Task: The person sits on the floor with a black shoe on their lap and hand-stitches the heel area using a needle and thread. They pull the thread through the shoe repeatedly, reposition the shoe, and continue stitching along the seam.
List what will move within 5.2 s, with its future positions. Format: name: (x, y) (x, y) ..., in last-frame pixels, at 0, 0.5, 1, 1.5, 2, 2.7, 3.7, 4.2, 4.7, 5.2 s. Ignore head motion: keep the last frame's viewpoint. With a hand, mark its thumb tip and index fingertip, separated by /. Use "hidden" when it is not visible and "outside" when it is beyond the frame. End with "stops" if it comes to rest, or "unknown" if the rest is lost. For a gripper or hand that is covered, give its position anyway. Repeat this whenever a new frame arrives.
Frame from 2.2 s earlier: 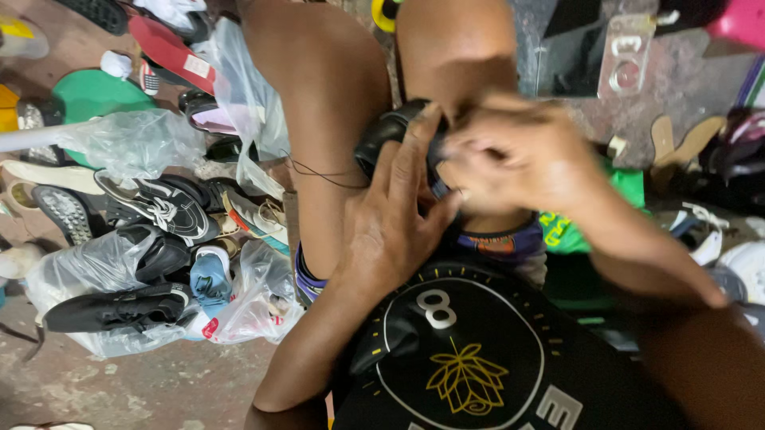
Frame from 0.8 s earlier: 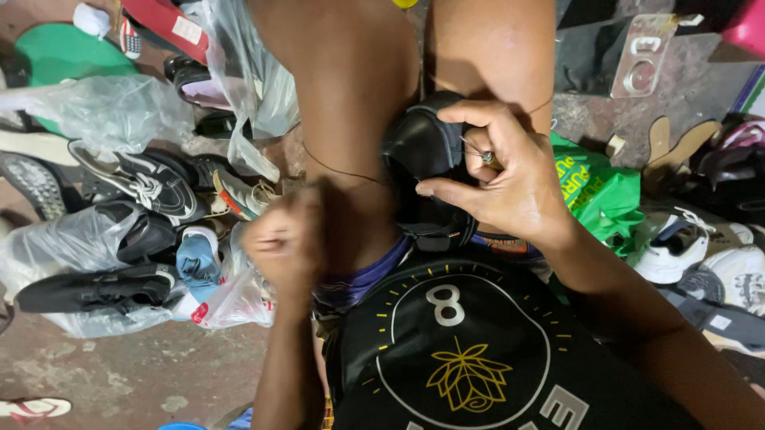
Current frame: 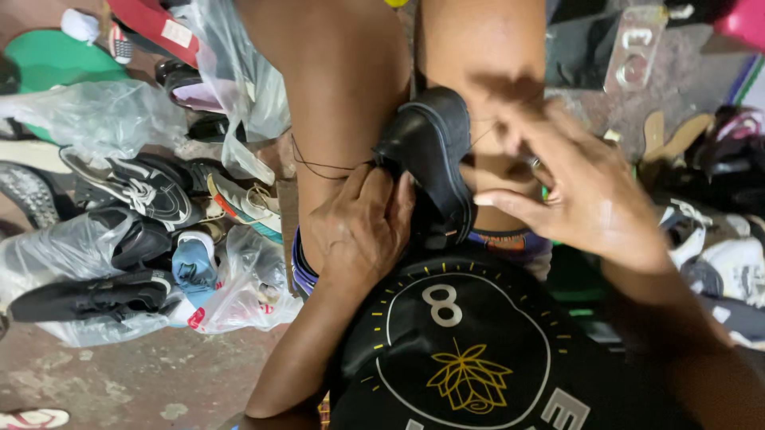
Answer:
black leather shoe: (430, 155) (430, 158) (404, 149) (430, 151) (429, 151) (425, 152) (421, 161) (427, 162) stops
stitching awl with brass handle: (534, 162) (548, 137) (453, 144) (585, 98) (467, 156) (463, 148) (485, 134) (496, 127) (500, 128) (458, 137)
black thread: (329, 167) (326, 165) (319, 167) (328, 168) (327, 168) (327, 168) (327, 168) (338, 187) (315, 187) (330, 182)
left hand: (403, 175)/(390, 186) (398, 192)/(390, 174) (413, 185)/(401, 194) (442, 189)/(404, 169) (434, 178)/(417, 166) (437, 182)/(420, 177) (427, 187)/(414, 200) (285, 206)/(263, 187) (351, 217)/(347, 221) (398, 186)/(389, 161)
right hand: (481, 203)/(487, 109) (509, 140)/(521, 152) (416, 123)/(440, 143) (594, 61)/(554, 68) (482, 159)/(466, 138) (499, 151)/(468, 140) (451, 146)/(458, 138) (476, 137)/(470, 128) (471, 138)/(475, 128) (465, 147)/(467, 128)

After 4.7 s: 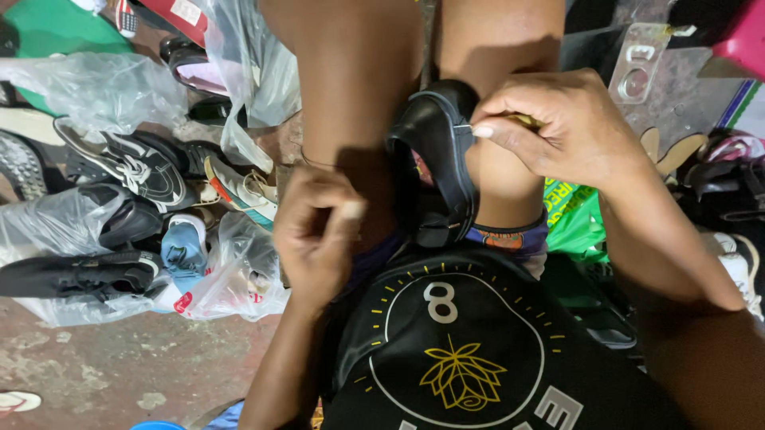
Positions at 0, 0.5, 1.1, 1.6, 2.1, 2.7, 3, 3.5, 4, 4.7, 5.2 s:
black leather shoe: (435, 153) (436, 149) (430, 142) (428, 146) (434, 142) (432, 121) (449, 101) (467, 114) (475, 149) (427, 115) (462, 135)
stitching awl with brass handle: (508, 122) (465, 127) (455, 130) (458, 131) (478, 121) (559, 133) (549, 143) (511, 132) (506, 140) (499, 151) (493, 146)
black thread: (320, 165) (334, 164) (327, 164) (328, 163) (329, 163) (490, 121) (506, 119) (489, 126) (493, 127) (345, 157) (491, 112)
left hand: (355, 199)/(350, 204) (402, 174)/(395, 147) (399, 155)/(402, 131) (396, 159)/(393, 142) (411, 158)/(404, 149) (464, 173)/(465, 150) (484, 139)/(491, 122) (457, 151)/(475, 111) (470, 119)/(477, 89) (478, 171)/(485, 68) (483, 177)/(470, 50)
right hand: (479, 130)/(483, 120) (472, 138)/(475, 119) (467, 149)/(470, 123) (470, 137)/(482, 127) (470, 138)/(507, 111) (531, 130)/(580, 133) (512, 152)/(554, 140) (497, 151)/(510, 129) (504, 170)/(502, 143) (490, 154)/(490, 146) (685, 68)/(682, 47)

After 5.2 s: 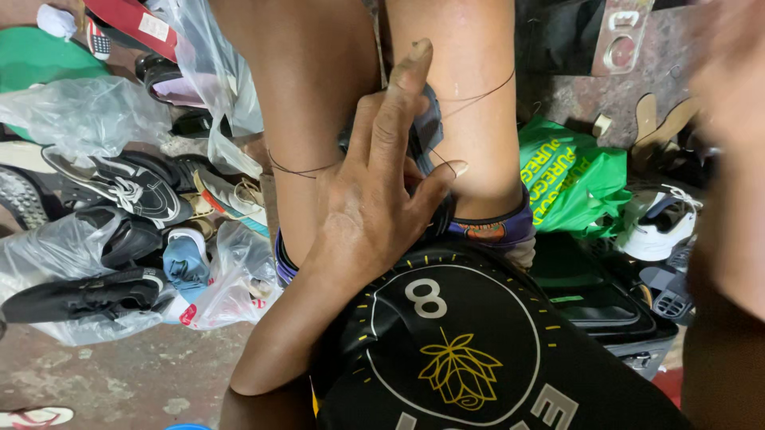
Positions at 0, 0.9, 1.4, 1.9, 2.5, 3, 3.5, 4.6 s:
black leather shoe: (418, 137) (395, 149) (393, 151) (403, 143) (400, 143) (377, 146) (413, 135) (420, 129)
stitching awl with brass handle: (462, 141) (449, 133) (446, 130) (459, 121) (479, 107) (420, 117) (511, 118) (476, 152)
black thread: (466, 100) (285, 162) (322, 180) (302, 168) (290, 166) (295, 165) (290, 178) (286, 155)
left hand: (449, 175)/(409, 54) (335, 185)/(315, 223) (300, 211)/(293, 214) (367, 163)/(355, 173) (378, 167)/(366, 161) (383, 173)/(367, 189) (415, 161)/(404, 157) (419, 164)/(407, 144)
right hand: (658, 37)/(655, 15) (392, 176)/(409, 96) (393, 178)/(401, 91) (443, 179)/(458, 66) (432, 113)/(445, 124) (382, 97)/(411, 121) (534, 75)/(497, 91) (486, 155)/(460, 127)

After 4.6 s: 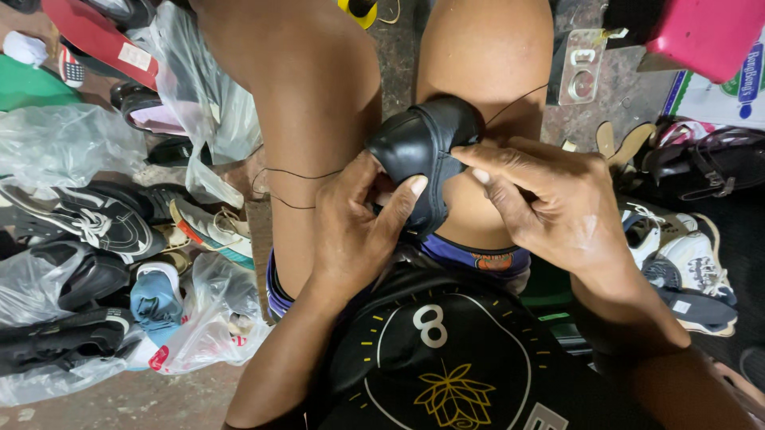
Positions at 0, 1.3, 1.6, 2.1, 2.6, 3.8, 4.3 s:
black leather shoe: (421, 149) (403, 152) (437, 166) (458, 165) (466, 162) (423, 156) (419, 152)
stitching awl with brass handle: (478, 170) hidden (525, 144) (542, 144) (523, 149) (471, 151) (455, 148)
black thread: (299, 178) (299, 178) (299, 178) (344, 207) (375, 192) hidden hidden
left hand: (421, 183)/(408, 164) (408, 187)/(396, 176) (209, 227)/(231, 229) (396, 230)/(386, 209) (403, 213)/(415, 207) (405, 184)/(410, 165) (398, 184)/(399, 170)
right hand: (487, 172)/(463, 145) (456, 141)/(457, 132) (495, 152)/(491, 144) (510, 153)/(519, 143) (516, 151)/(517, 146) (475, 164)/(486, 142) (458, 151)/(490, 138)

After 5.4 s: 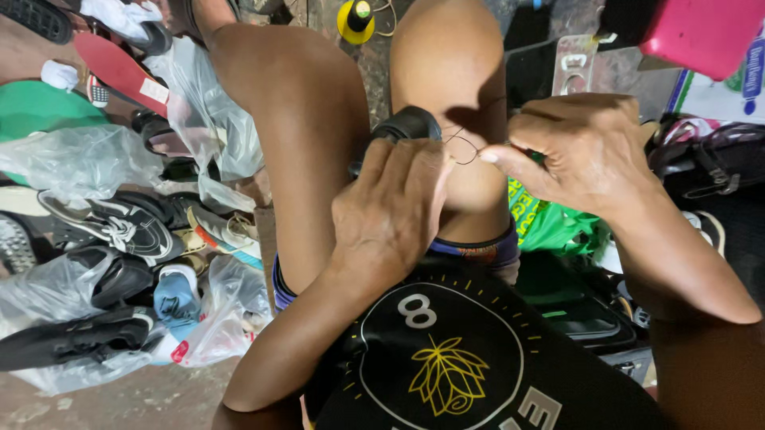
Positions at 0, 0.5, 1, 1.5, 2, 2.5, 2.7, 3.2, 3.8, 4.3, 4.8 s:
black leather shoe: (400, 131) (393, 135) (395, 134) (387, 143) (388, 146) (386, 143) (387, 145) (406, 145) (407, 142) (392, 143) (397, 143)
stitching awl with brass handle: (508, 152) (491, 150) (499, 157) (463, 178) (474, 187) (480, 177) (505, 152) (490, 158) (475, 165) hidden hidden
black thread: (460, 148) (452, 147) (449, 163) (435, 175) (435, 192) (438, 187) (439, 184) (454, 170) (430, 212) hidden hidden
left hand: (438, 173)/(438, 144) (440, 181)/(442, 146) (409, 192)/(414, 125) (451, 201)/(431, 119) (455, 213)/(428, 125) (459, 204)/(423, 125) (463, 225)/(418, 135) (401, 187)/(372, 128) (426, 197)/(393, 124) (459, 218)/(416, 120) (471, 215)/(405, 111)
right hand: (485, 152)/(515, 144) (475, 152)/(503, 145) (466, 171)/(474, 158) (437, 197)/(440, 185) (444, 228)/(444, 215) (445, 224)/(442, 200) (473, 174)/(472, 165) (469, 186)/(471, 137) (452, 192)/(463, 189) (468, 160)/(480, 165) unknown

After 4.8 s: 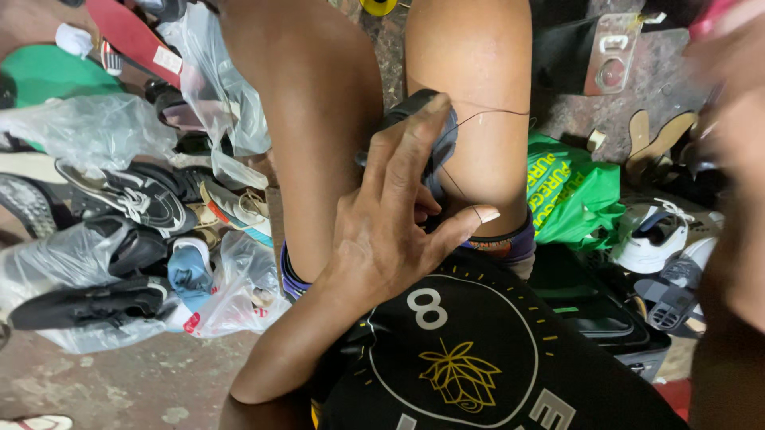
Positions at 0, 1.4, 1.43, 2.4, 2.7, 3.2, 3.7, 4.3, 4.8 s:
black leather shoe: (416, 134) (404, 159) (403, 160) (408, 156) (395, 159) (398, 153) (444, 143) (437, 140) (436, 140)
stitching awl with brass handle: hidden (471, 147) (472, 149) (447, 132) (438, 127) (451, 77) (466, 115) (482, 158) (472, 152)
black thread: hidden (322, 182) (345, 188) (299, 180) (297, 176) (302, 179) (527, 120) (535, 111) (535, 111)
left hand: (490, 214)/(427, 100) (302, 211)/(272, 188) (324, 211)/(297, 181) (379, 194)/(366, 190) (388, 192)/(370, 205) (420, 196)/(388, 182) (428, 169)/(416, 155) (428, 169)/(429, 129) (423, 178)/(427, 146)

